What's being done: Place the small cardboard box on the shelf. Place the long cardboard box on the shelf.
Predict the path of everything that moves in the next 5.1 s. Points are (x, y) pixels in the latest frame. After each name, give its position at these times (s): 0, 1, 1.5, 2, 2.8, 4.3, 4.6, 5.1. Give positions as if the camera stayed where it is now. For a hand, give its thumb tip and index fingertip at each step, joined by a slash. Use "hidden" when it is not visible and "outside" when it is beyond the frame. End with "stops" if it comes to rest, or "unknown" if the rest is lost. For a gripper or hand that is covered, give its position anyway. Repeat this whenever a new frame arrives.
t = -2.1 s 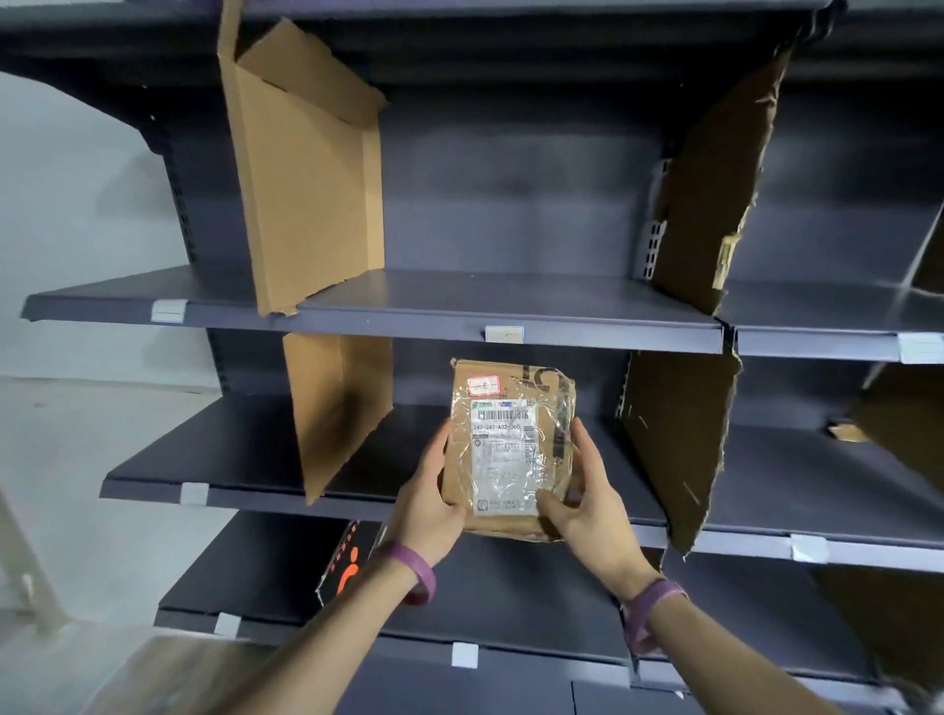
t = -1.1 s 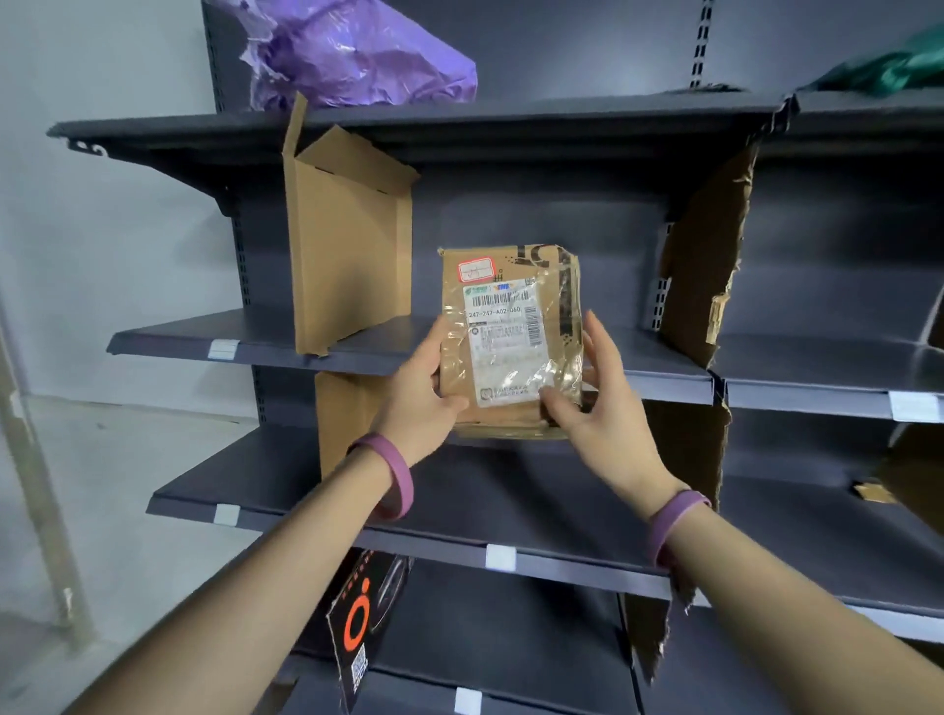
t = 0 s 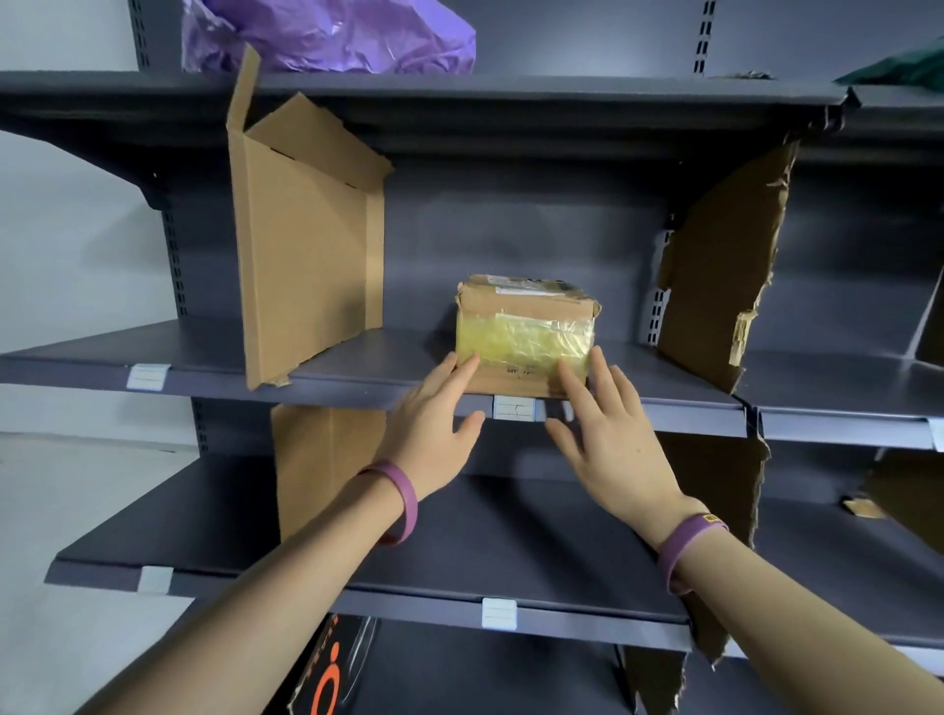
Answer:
small cardboard box with yellow tape: (525, 336) (553, 336) hidden hidden hidden hidden hidden hidden
left hand: (476, 409)/(475, 350) (911, 566)/(919, 485) outside unknown
right hand: (553, 420)/(568, 370) (925, 596)/outside unknown

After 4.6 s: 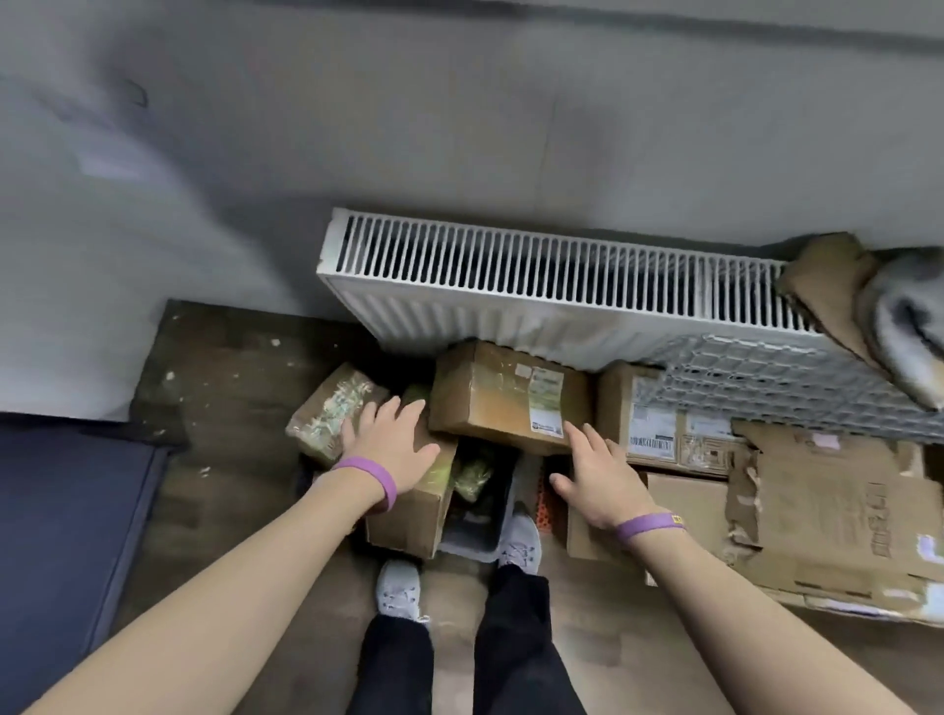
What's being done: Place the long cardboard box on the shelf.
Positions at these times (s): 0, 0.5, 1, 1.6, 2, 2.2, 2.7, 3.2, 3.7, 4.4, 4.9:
long cardboard box with clear tape: (510, 395) (512, 396) (517, 398) (479, 411) (389, 315) (273, 221) outside hidden hidden hidden hidden
left hand: (435, 437)/(421, 393) (490, 401)/(478, 361) (458, 406)/(456, 363) (382, 435)/(374, 359) (207, 396)/(62, 237) outside unknown
right hand: (556, 472)/(567, 420) (548, 420)/(557, 405) (541, 421)/(577, 393) (517, 432)/(568, 369) (435, 366)/(532, 243) (318, 287)/(451, 71) unknown

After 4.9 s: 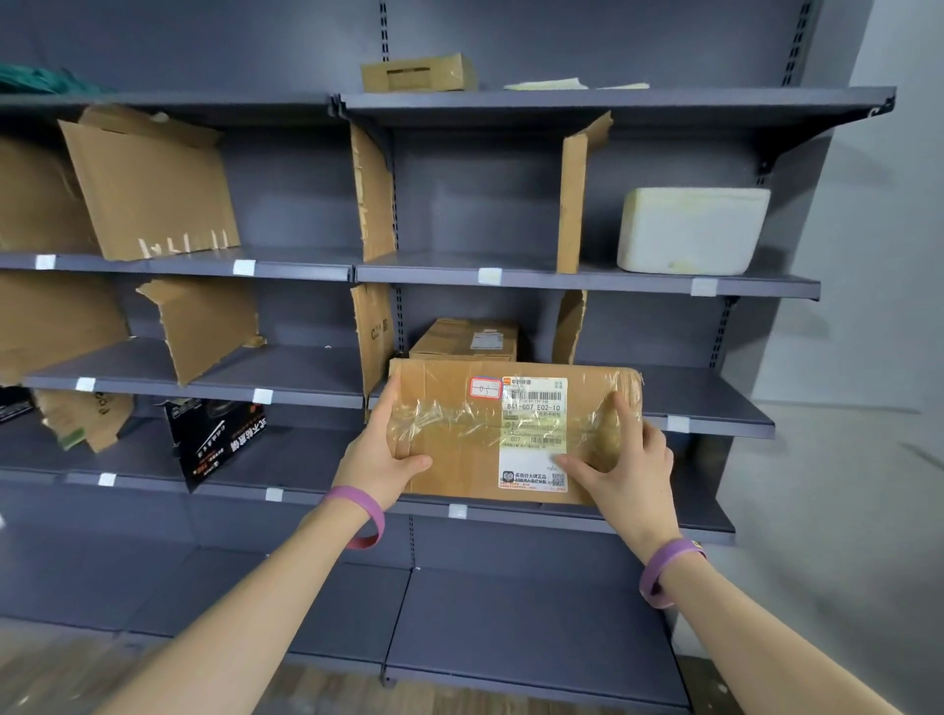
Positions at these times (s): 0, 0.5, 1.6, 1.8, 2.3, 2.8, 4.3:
long cardboard box with clear tape: (513, 431) (438, 394) (175, 350) (178, 336) (208, 318) (201, 312) (221, 214)
left hand: (428, 455)/(396, 370) (369, 423)/(339, 352) (130, 379)/(108, 327) (145, 361)/(125, 311) (176, 342)/(159, 296) (173, 334)/(158, 287) (170, 180)/(169, 168)
right hand: (557, 453)/(619, 389) (482, 415)/(536, 357) (228, 369)/(273, 326) (231, 358)/(274, 317) (251, 337)/(292, 300) (246, 329)/(290, 294) (254, 184)/(283, 178)

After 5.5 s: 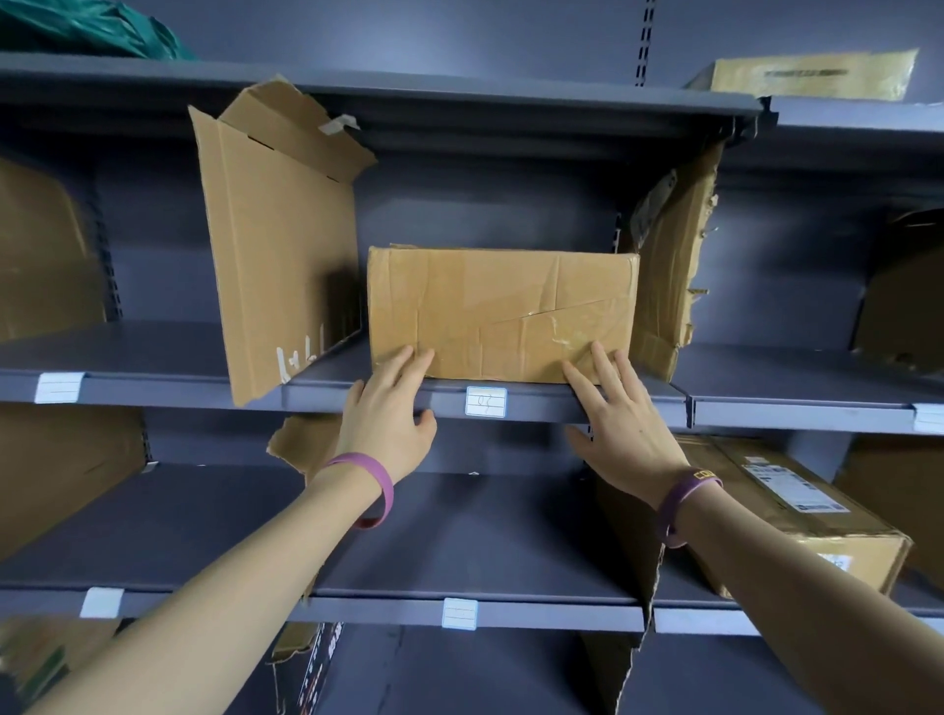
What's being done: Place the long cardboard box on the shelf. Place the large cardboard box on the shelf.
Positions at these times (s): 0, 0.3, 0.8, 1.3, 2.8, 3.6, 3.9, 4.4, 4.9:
long cardboard box with clear tape: (503, 314) (483, 305) stops
left hand: (425, 403)/(429, 345) (544, 467)/(552, 404) outside unknown
right hand: (571, 422)/(567, 360) (621, 504)/(621, 436) outside unknown

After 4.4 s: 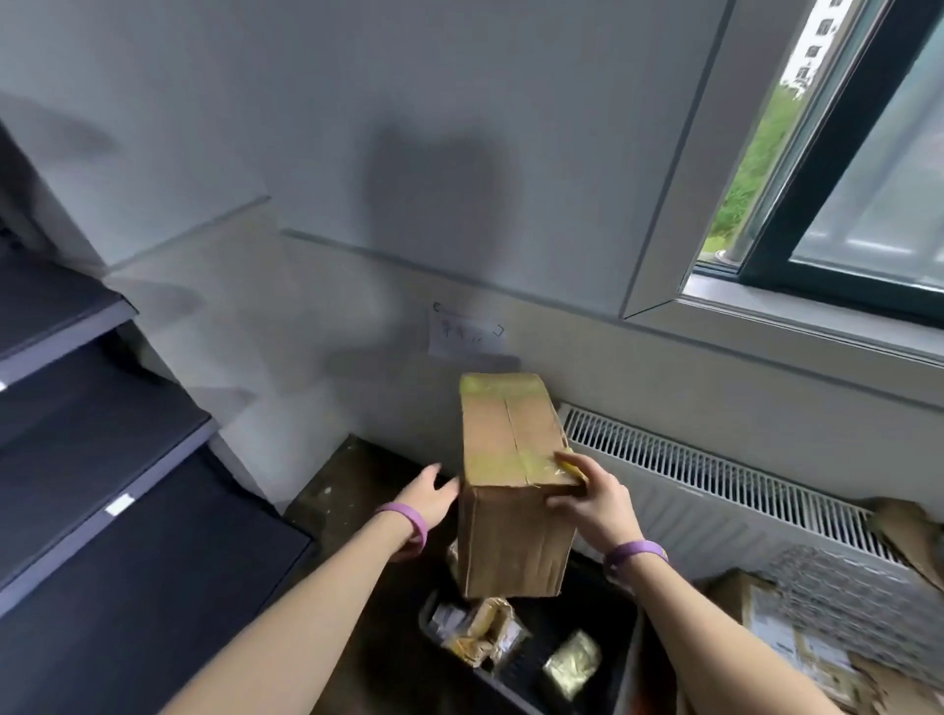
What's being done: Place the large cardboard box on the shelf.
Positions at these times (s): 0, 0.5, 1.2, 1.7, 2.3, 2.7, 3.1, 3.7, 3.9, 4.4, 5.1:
large cardboard box with yellow-taped ends: (515, 484) (484, 488) (465, 530) (422, 562) (376, 522) (345, 490) (297, 450) (134, 485) (18, 553) outside hidden
left hand: (459, 473)/(442, 459) (444, 458)/(442, 421) (394, 450)/(422, 438) (370, 457)/(370, 454) (314, 430)/(290, 465) (271, 409)/(250, 455) (226, 433)/(190, 395) (39, 552)/outside outside unknown
right hand: (549, 505)/(550, 456) (552, 434)/(540, 411) (518, 413)/(516, 400) (505, 429)/(500, 444) (475, 392)/(482, 395) (395, 421)/(435, 360) (347, 422)/(362, 361) (225, 457)/(215, 385) (142, 484)/(102, 413) outside unknown

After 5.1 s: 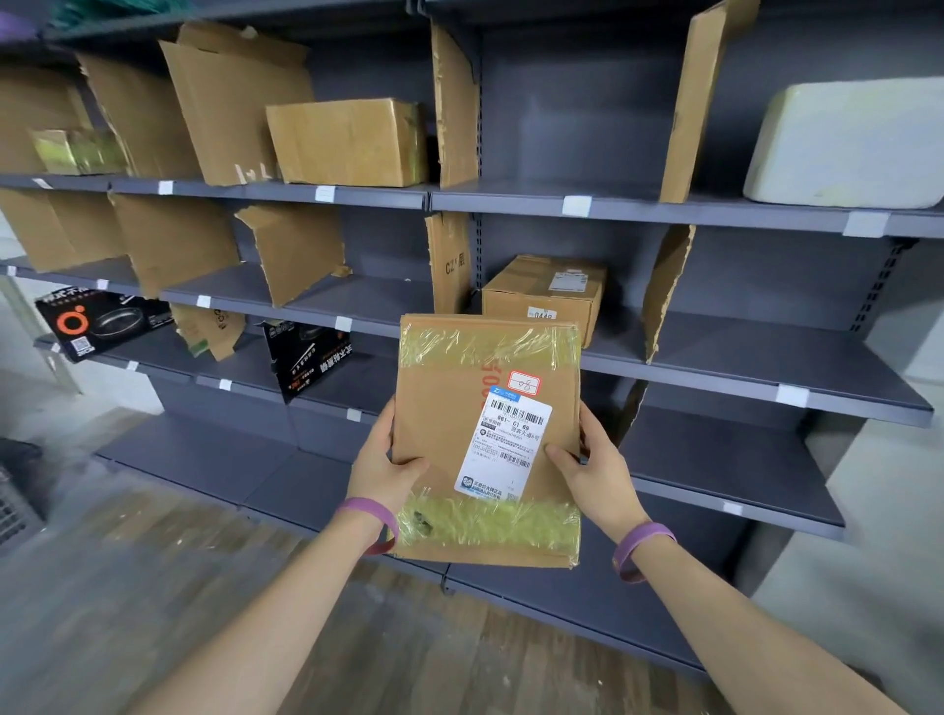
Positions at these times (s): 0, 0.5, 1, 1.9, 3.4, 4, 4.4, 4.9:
large cardboard box with yellow-taped ends: (488, 439) (305, 441) (162, 434) outside (38, 324) (53, 327) (53, 325) (3, 290)
left hand: (423, 463)/(409, 394) (239, 476)/(216, 406) (99, 474)/(41, 415) outside (1, 337)/(5, 327) (28, 330)/(44, 316) (30, 328)/(43, 311) outside
right hand: (551, 445)/(569, 395) (368, 436)/(382, 385) (230, 417)/(230, 371) (56, 354)/(42, 329) (66, 320)/(65, 308) (72, 329)/(78, 314) (72, 328)/(77, 314) (21, 291)/(42, 278)

